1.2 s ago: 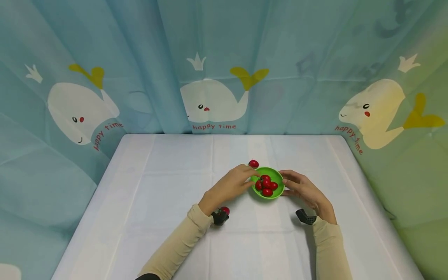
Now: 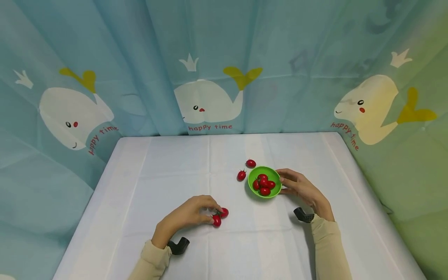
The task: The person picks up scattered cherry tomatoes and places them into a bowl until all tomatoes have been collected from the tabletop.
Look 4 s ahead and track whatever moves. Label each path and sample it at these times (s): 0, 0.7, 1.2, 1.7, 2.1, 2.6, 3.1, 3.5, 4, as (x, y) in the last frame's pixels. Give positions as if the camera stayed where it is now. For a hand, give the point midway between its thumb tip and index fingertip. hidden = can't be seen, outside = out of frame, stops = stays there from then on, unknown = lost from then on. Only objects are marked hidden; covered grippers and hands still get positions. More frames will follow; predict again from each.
red cherry tomato: (217, 221) (223, 221) (228, 216) (229, 206) (237, 192) (246, 180) (255, 175) (260, 172) (266, 174)
red cherry tomato: (224, 212) (232, 214) (237, 211) stops
left hand: (219, 219) (225, 223) (230, 218) (232, 208) (238, 193) (248, 182) (256, 177) (262, 174) (266, 176)

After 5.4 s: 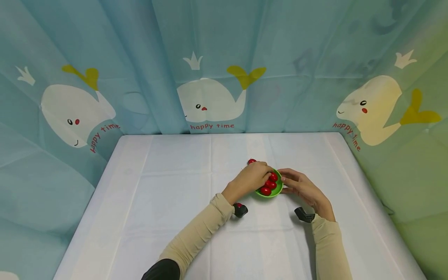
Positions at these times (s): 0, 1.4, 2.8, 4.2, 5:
red cherry tomato: (239, 205) (239, 205) (239, 208) (248, 189) (261, 174)
left hand: (273, 174) (248, 190) (242, 211) (247, 192) (262, 177)

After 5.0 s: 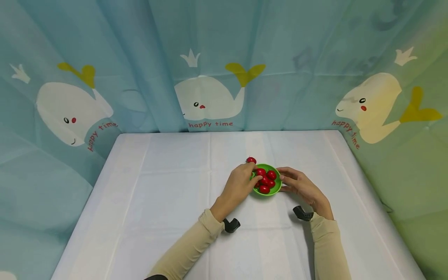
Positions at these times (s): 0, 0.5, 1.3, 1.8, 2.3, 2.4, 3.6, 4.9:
left hand: (260, 175) (261, 172) (261, 173) (258, 164) (254, 159) (254, 158) (252, 161) (238, 159)

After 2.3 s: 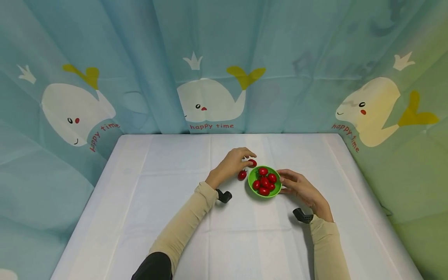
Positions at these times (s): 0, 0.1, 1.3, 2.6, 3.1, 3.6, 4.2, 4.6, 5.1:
red cherry tomato: (252, 163) (252, 163) (252, 162) (250, 167) (248, 164) (250, 165) (247, 158) (253, 166) (256, 174)
left hand: (255, 161) (254, 160) (252, 163) (239, 160) (247, 164) (249, 166) (248, 160) (253, 166) (256, 176)

